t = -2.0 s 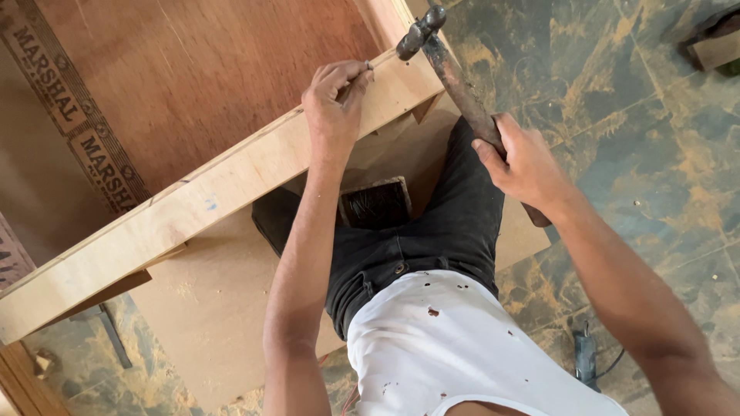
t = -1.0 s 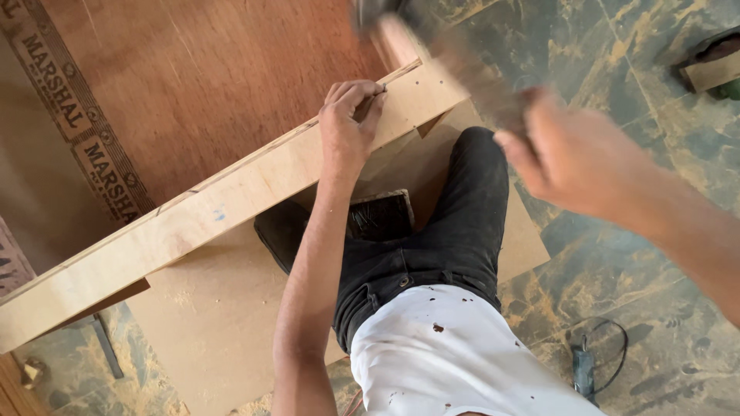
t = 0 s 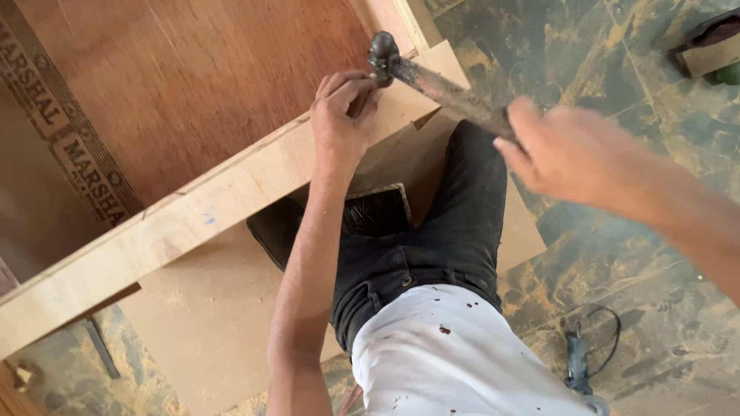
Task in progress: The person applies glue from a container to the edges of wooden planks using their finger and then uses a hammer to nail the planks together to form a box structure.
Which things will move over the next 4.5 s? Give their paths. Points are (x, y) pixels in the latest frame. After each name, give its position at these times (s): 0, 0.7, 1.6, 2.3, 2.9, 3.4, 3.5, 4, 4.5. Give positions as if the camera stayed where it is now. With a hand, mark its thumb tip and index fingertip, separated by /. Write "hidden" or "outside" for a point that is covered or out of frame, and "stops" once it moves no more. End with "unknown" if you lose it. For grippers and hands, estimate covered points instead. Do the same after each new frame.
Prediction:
ball-peen hammer with wooden handle: (459, 102) (658, 45) (653, 127) (459, 95) (678, 75) (595, 65) (445, 112) (441, 88) (430, 93)
left hand: (376, 97)/(372, 86) (351, 112)/(351, 102) (363, 145)/(359, 126) (364, 146)/(362, 123) (365, 143)/(361, 124) (364, 142)/(361, 122) stops
right hand: (504, 140)/(539, 132) (552, 125)/(562, 135) (506, 137)/(528, 148) (500, 151)/(521, 144) (525, 129)/(538, 144) (501, 141)/(521, 122) (482, 152)/(503, 139) (479, 141)/(502, 124) (473, 152)/(490, 138)

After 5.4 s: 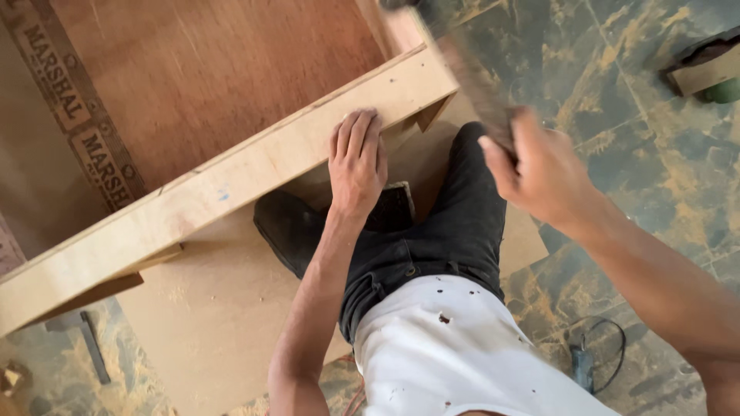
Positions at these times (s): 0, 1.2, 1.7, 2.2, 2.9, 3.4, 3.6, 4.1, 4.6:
ball-peen hammer with wooden handle: (472, 79) (454, 111) (448, 118) (460, 123) (464, 146) (237, 215) (170, 253) (141, 287) (151, 283)
thin metal nail: hidden hidden hidden hidden hidden (217, 322) (184, 309) (104, 275) (78, 265)
left hand: (380, 138)/(378, 116) (374, 144)/(378, 114) (372, 152)/(380, 118) (384, 203)/(379, 207) (401, 193)/(392, 190) (189, 306)/(186, 299) (92, 319)/(85, 317) (78, 303)/(68, 299) (74, 302)/(35, 298)
right hand: (491, 151)/(512, 135) (474, 156)/(495, 142) (466, 155)/(483, 137) (452, 153)/(471, 143) (455, 138)/(459, 149) (252, 258)/(259, 247) (194, 289)/(203, 278) (160, 317)/(171, 304) (171, 314)/(180, 305)

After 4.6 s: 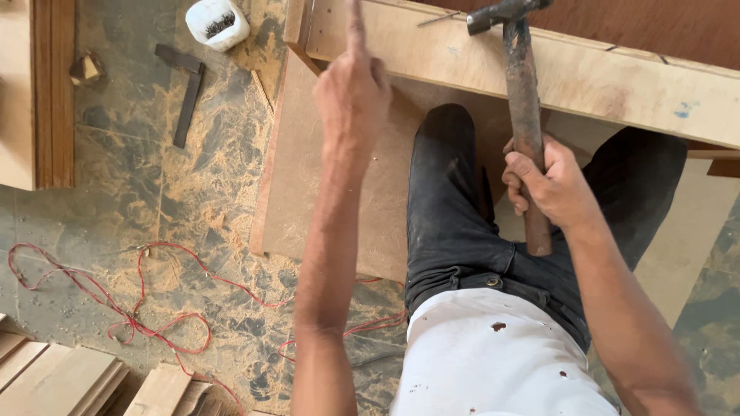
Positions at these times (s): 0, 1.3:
left hand: (373, 49)/(353, 7) (365, 81)/(361, 35)

